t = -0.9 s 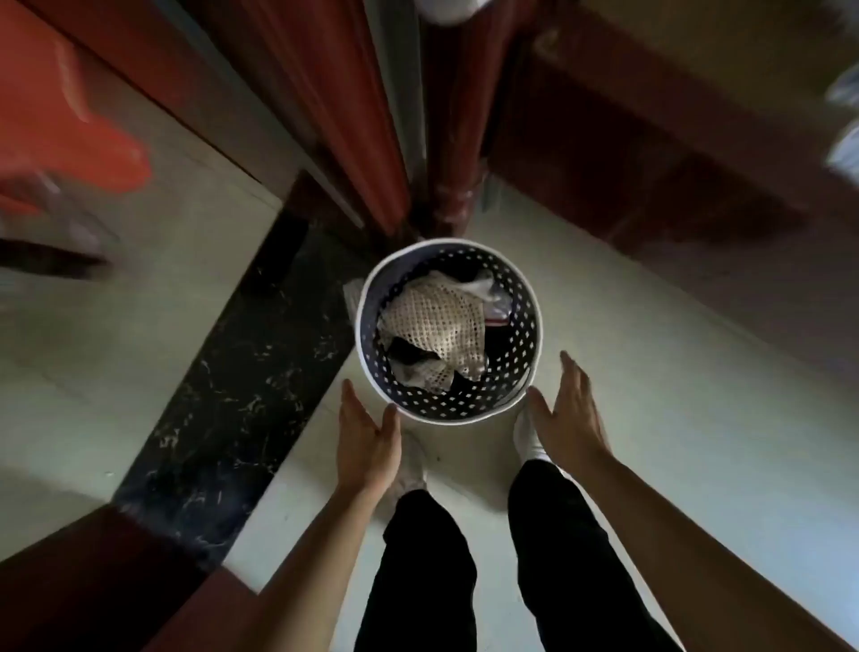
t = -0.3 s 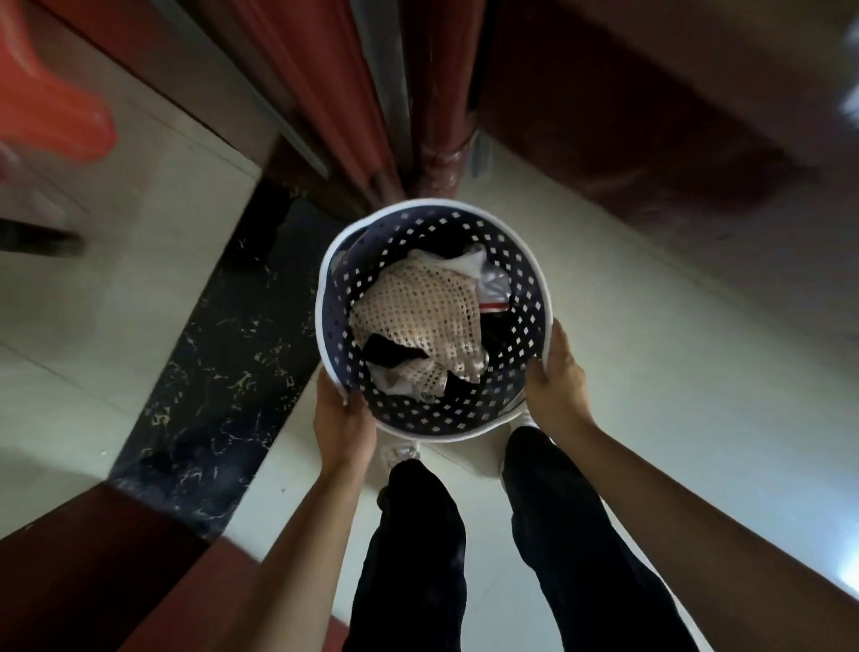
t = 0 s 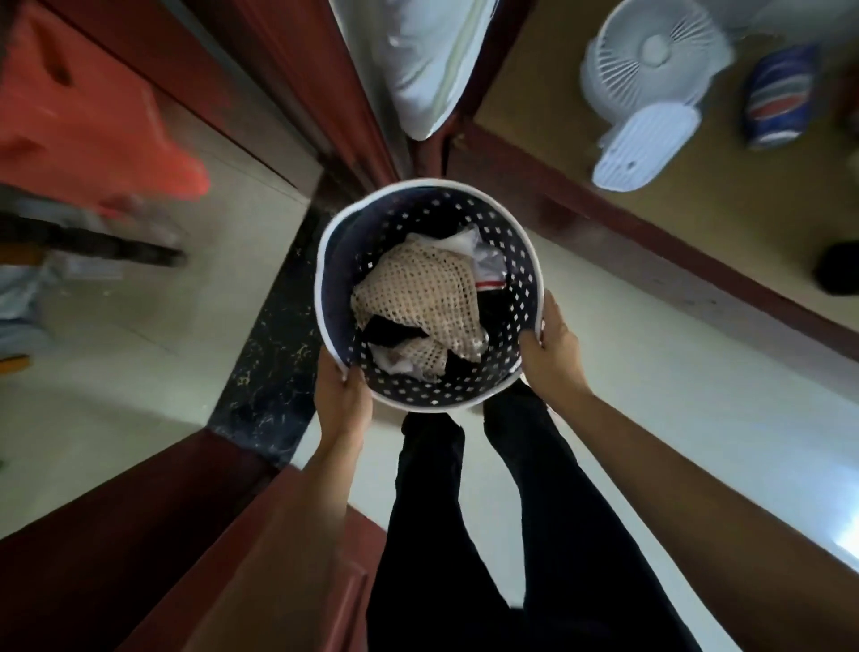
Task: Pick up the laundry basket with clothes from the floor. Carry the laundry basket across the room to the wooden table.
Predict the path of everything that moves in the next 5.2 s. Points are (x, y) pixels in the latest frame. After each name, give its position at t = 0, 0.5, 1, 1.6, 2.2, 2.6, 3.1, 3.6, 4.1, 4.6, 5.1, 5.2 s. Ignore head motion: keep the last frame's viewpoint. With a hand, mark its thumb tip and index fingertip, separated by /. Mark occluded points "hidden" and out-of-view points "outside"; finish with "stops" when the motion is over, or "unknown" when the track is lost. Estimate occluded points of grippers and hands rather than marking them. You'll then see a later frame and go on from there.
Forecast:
round perforated laundry basket with clothes: (429, 296) (468, 311) hidden hidden hidden hidden hidden hidden hidden hidden hidden hidden
left hand: (357, 367)/(348, 344) (79, 497)/(55, 315) unknown
right hand: (530, 336)/(526, 287) outside unknown

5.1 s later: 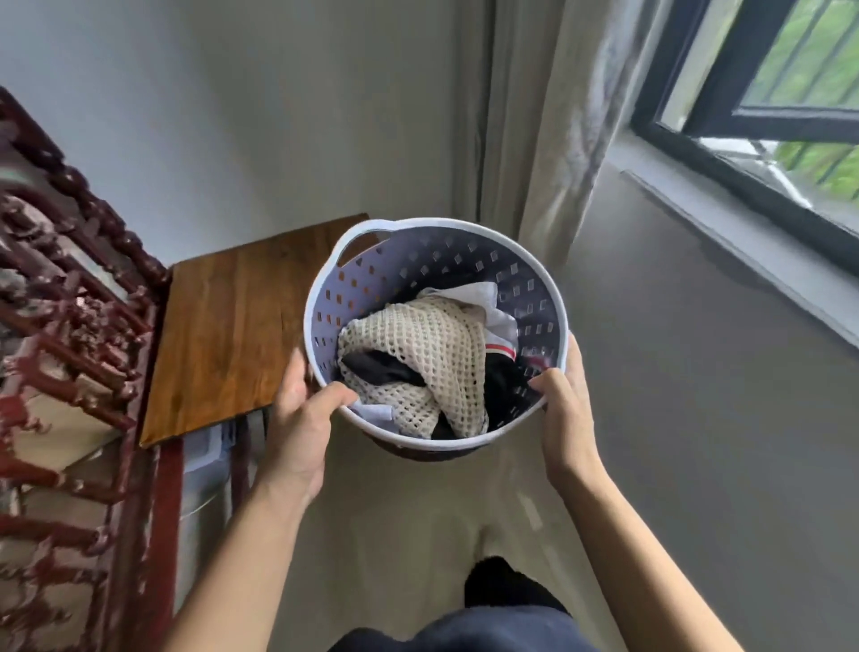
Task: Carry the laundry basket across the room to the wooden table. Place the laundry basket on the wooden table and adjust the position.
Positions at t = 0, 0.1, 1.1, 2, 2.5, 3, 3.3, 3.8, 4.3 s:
round perforated laundry basket with clothes: (436, 337) (417, 292) (294, 203) (311, 231) (273, 227) (197, 206) (196, 214) (193, 218) (192, 222)
left hand: (352, 395)/(347, 339) (342, 350)/(326, 295) (263, 249)/(250, 222) (268, 251)/(234, 254) (224, 251)/(222, 251) (148, 233)/(147, 231) (155, 247)/(150, 246) (178, 259)/(145, 251) (173, 259)/(141, 248)
right hand: (534, 383)/(526, 325) (508, 326)/(501, 273) (345, 205)/(338, 191) (349, 211)/(384, 214) (321, 222)/(316, 205) (244, 205)/(245, 184) (241, 214)/(248, 189) (237, 224)/(245, 194) (239, 225)/(246, 198)

